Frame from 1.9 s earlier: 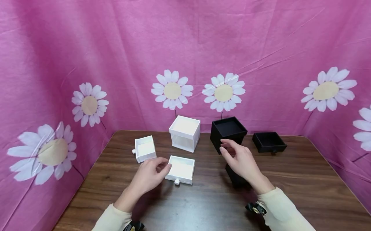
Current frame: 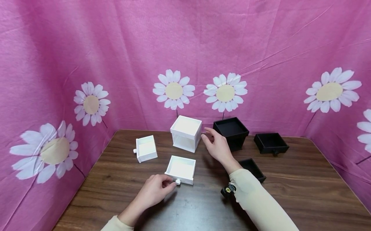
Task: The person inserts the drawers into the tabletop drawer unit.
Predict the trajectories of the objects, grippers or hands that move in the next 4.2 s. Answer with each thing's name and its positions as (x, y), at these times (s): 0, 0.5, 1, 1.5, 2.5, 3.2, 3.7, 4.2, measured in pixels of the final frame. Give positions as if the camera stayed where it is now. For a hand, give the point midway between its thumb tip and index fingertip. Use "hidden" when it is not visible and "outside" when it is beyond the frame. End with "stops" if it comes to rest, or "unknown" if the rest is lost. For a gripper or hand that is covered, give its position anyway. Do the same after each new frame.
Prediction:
white drawer with knob: (181, 170) (181, 170) (181, 170) (181, 169) (181, 169) (180, 169) (177, 164) (177, 159)
left hand: (179, 187) (181, 187) (181, 189) (182, 189) (181, 187) (181, 184) (178, 177) (178, 172)
right hand: (208, 132) (204, 130) (203, 127) (201, 126) stops

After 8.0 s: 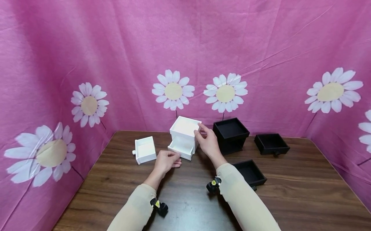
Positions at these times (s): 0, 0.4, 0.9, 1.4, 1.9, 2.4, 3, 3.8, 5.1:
left hand: (184, 157) (184, 155) (185, 154) (186, 152) (187, 151) (188, 150) (188, 150) (183, 155) (161, 155)

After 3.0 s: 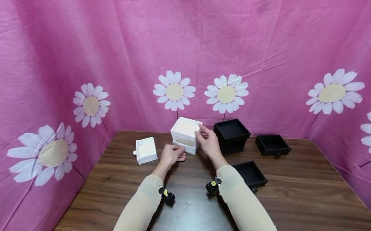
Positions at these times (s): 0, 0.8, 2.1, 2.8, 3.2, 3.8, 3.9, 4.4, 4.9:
left hand: (188, 150) (184, 155) (162, 155) (147, 157) (139, 157) (133, 157) (134, 157) (135, 156) (136, 155)

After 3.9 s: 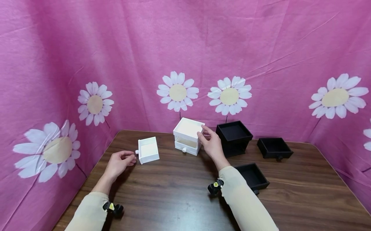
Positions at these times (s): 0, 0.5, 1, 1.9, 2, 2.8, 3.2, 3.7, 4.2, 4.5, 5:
white drawer with knob: (148, 150) (148, 150) (148, 150) (148, 150) (148, 150) (149, 152) (150, 153) (156, 154) (162, 156) (164, 155) (171, 154)
left hand: (136, 157) (137, 156) (138, 155) (140, 156) (140, 157) (141, 160) (142, 161) (148, 162) (155, 165) (158, 165) (165, 165)

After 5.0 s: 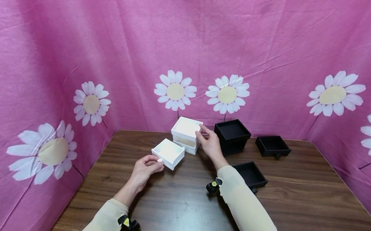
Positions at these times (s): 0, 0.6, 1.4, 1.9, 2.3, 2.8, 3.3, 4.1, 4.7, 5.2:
white drawer with knob: (169, 153) (175, 152) (178, 148) (179, 148) (180, 149) (179, 148) (180, 147) (180, 147) (182, 143) (184, 141)
left hand: (164, 164) (172, 163) (177, 160) (179, 161) (179, 161) (178, 160) (179, 159) (178, 157) (182, 154) (184, 149)

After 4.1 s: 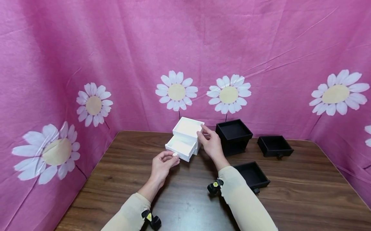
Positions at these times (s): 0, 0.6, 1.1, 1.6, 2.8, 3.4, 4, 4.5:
white drawer with knob: (181, 147) (183, 144) (185, 141) stops
left hand: (180, 158) (184, 154) (186, 150) (187, 147) (184, 147) (183, 150) (191, 152) (200, 151)
right hand: (203, 129) (203, 129) (203, 129) (203, 129) (203, 129) (203, 133) (206, 139) (213, 143)

